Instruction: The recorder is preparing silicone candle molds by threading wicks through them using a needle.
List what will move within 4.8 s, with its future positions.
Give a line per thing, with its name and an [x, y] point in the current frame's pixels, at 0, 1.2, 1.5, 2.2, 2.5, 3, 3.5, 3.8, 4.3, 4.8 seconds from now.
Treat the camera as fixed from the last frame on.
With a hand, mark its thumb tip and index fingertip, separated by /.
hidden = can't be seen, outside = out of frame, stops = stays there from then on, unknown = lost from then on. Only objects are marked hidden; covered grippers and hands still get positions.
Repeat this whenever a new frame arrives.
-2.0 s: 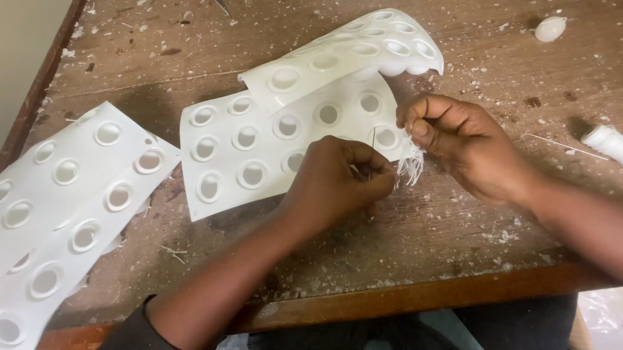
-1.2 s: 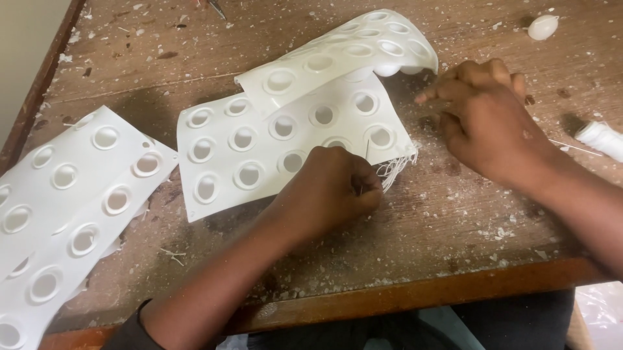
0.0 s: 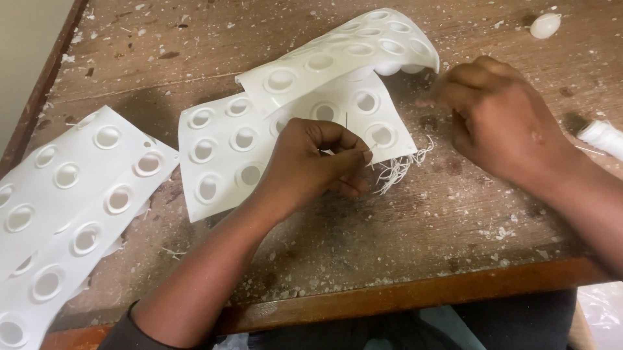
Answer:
long metal needle: [347, 126] [356, 126] [358, 128] [361, 145] [384, 140] [388, 145] [387, 147] [387, 149] stops
short white wick: [375, 163] [380, 160] [379, 166] [396, 157] [397, 153] [396, 147] [394, 147] [391, 149] stops
left hand: [365, 151]/[364, 157] [372, 163]/[374, 167] [372, 170]/[372, 172] [369, 166]/[389, 150] [376, 154]/[383, 143] [391, 159]/[389, 159] [391, 161]/[389, 163] [392, 162]/[390, 165] [394, 162]/[389, 167] [394, 166]/[389, 170]
right hand: [458, 106]/[436, 99] [388, 170]/[381, 151] [398, 163]/[394, 166] [405, 156]/[406, 153] [411, 151]/[409, 149] [415, 143]/[406, 138] [410, 138]/[401, 134] [409, 140]/[400, 136] [407, 142]/[398, 139] [405, 144]/[397, 140]

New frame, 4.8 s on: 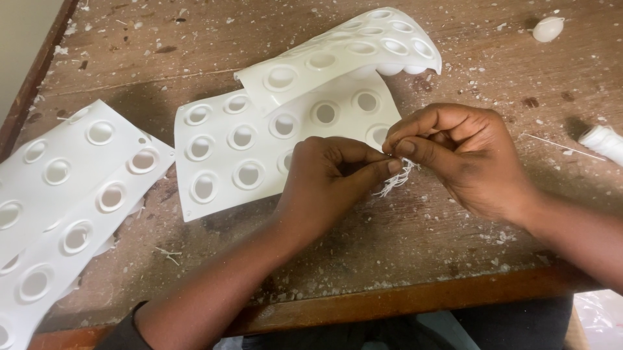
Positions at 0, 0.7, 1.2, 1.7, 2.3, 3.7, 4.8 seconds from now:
white silicone candle mold: [282, 143] [282, 143] [282, 143] [282, 143] [282, 143] [282, 143] [316, 112]
long metal needle: [389, 156] [389, 164] [397, 157] [391, 153] [379, 158] [403, 225] [324, 170]
short white wick: [392, 156] [391, 163] [396, 153] [391, 148] [380, 149] [385, 167] [339, 234]
left hand: [395, 169]/[390, 173] [396, 182]/[387, 186] [394, 171]/[383, 153] [386, 158]/[388, 142] [371, 139]/[365, 133] [377, 162]/[369, 165] [298, 121]/[305, 123]
right hand: [406, 147]/[397, 143] [403, 156]/[394, 152] [404, 145]/[395, 149] [397, 154]/[388, 155] [388, 165]/[382, 166] [405, 167]/[397, 175] [336, 210]/[334, 197]

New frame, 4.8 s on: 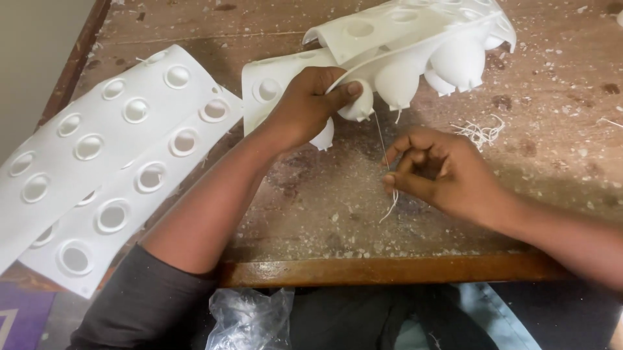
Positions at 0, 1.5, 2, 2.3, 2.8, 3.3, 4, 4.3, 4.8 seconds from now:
white silicone candle mold: [385, 78] [384, 87] [378, 90] [377, 91] [375, 90] [371, 88] [372, 88] [369, 88] [364, 88]
long metal needle: [382, 141] [378, 143] [388, 141] [385, 142] [341, 95] [347, 90] [347, 90] [346, 88] [355, 76]
short white wick: [391, 206] [398, 206] [399, 185] [401, 182] [397, 177] [381, 152] [379, 148] [379, 145] [361, 154]
left hand: [360, 88]/[363, 93] [364, 104]/[341, 94] [359, 92]/[355, 97] [344, 99]/[359, 89] [356, 109]/[352, 101] [329, 82]/[339, 76] [322, 73]/[330, 65] [321, 60]/[326, 64] [313, 39]/[316, 51]
right hand: [391, 182]/[389, 169] [396, 179]/[388, 166] [397, 152]/[392, 149] [396, 153]/[391, 149] [389, 153]/[384, 151] [394, 150]/[388, 153] [389, 162]/[390, 161] [389, 159]/[388, 163] [405, 177]/[392, 176]

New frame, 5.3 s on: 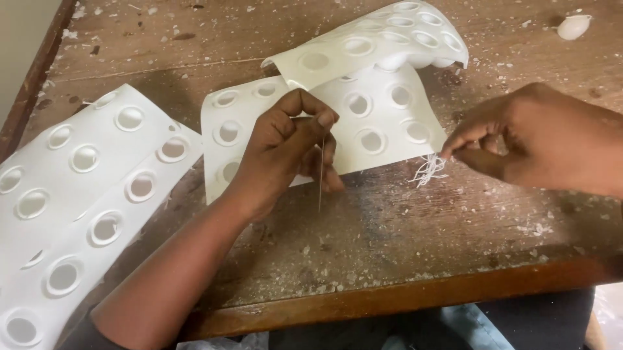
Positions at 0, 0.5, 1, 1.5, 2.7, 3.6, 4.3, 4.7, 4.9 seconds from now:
long metal needle: [321, 173] [368, 189] [390, 170] [383, 164] [375, 143] [370, 142] [400, 156] [396, 154] [384, 158]
short white wick: hidden hidden [406, 166] [412, 165] [411, 146] [417, 148] [415, 150] [417, 150] [425, 149]
left hand: [323, 112]/[330, 121] [382, 189]/[388, 183] [400, 173]/[396, 164] [412, 172]/[404, 169] [407, 147]/[403, 156] [410, 153]/[402, 160] [416, 160]/[417, 145] [403, 159]/[408, 144] [386, 163]/[425, 150]
right hand: [463, 147]/[449, 145] [448, 159]/[417, 154] [416, 165]/[412, 157] [416, 170]/[420, 156] [427, 146]/[428, 147] [430, 144]/[428, 146] [423, 148]/[421, 142] [427, 143]/[422, 139] [429, 142]/[425, 140]

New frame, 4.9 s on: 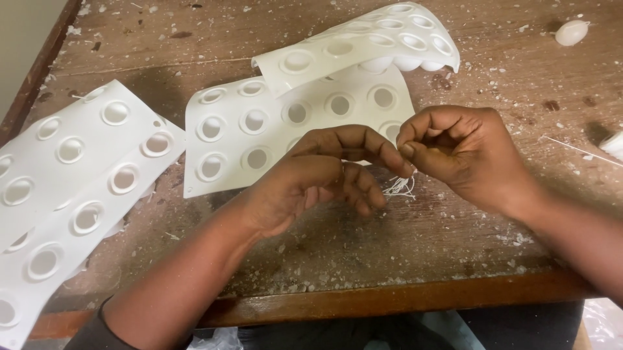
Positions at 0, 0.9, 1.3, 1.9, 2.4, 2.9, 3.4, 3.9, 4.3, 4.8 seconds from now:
long metal needle: [349, 167] [378, 171] [379, 169] [380, 165] [378, 168] [377, 170] [391, 172] [397, 164] [391, 164] [391, 162]
short white wick: [403, 157] [379, 165] [379, 164] [380, 162] [380, 164] [378, 166] [391, 169] [395, 156] [388, 159] [389, 153]
left hand: [349, 173]/[391, 161] [395, 175]/[380, 211] [396, 177]/[383, 210] [396, 178]/[381, 209] [396, 179]/[385, 205] [393, 180]/[384, 196] [400, 199]/[373, 208] [387, 171]/[382, 157] [392, 173]/[375, 159] [382, 161]/[375, 142]
right hand: [407, 150]/[402, 148] [396, 159]/[388, 158] [392, 163]/[386, 167] [395, 164]/[389, 164] [395, 167]/[390, 166] [397, 168]/[386, 164] [396, 167]/[387, 170] [400, 160]/[393, 163] [394, 163]/[384, 165] [398, 159]/[387, 165]

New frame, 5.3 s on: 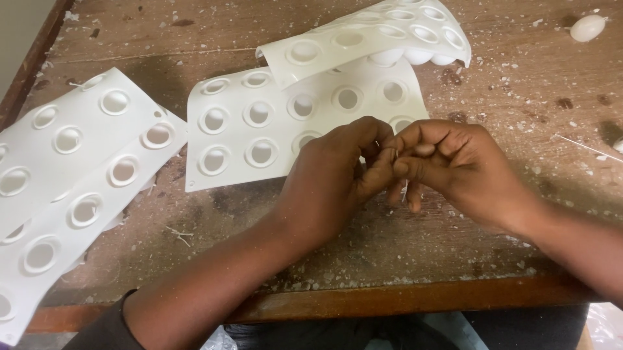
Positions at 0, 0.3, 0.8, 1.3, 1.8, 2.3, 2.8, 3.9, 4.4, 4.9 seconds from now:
white silicone candle mold: [304, 121] [304, 121] [304, 121] [308, 126] [324, 124] [343, 116] [351, 113] [349, 115] [336, 124] [337, 131]
long metal needle: [397, 160] [395, 160] [419, 150] [409, 172] [355, 195] [352, 180] [327, 174] [324, 174] [335, 179] [334, 180]
short white wick: [396, 154] [396, 150] [414, 132] [457, 150] [387, 194] [378, 190] [352, 211] [351, 215] [353, 203] [352, 200]
left hand: [403, 162]/[385, 152] [398, 157]/[383, 148] [341, 107]/[348, 106] [276, 198]/[281, 152] [284, 173]/[280, 158] [303, 135]/[292, 141] [306, 127]/[306, 133] [303, 124]/[302, 133] [326, 164]/[295, 157] [298, 146]/[303, 140]
right hand: [399, 163]/[386, 166] [402, 164]/[392, 166] [416, 154]/[405, 152] [436, 159]/[435, 157] [374, 201]/[370, 194] [381, 192]/[372, 187] [348, 203]/[338, 190] [344, 202]/[335, 191] [344, 195]/[337, 190] [340, 189]/[338, 186]

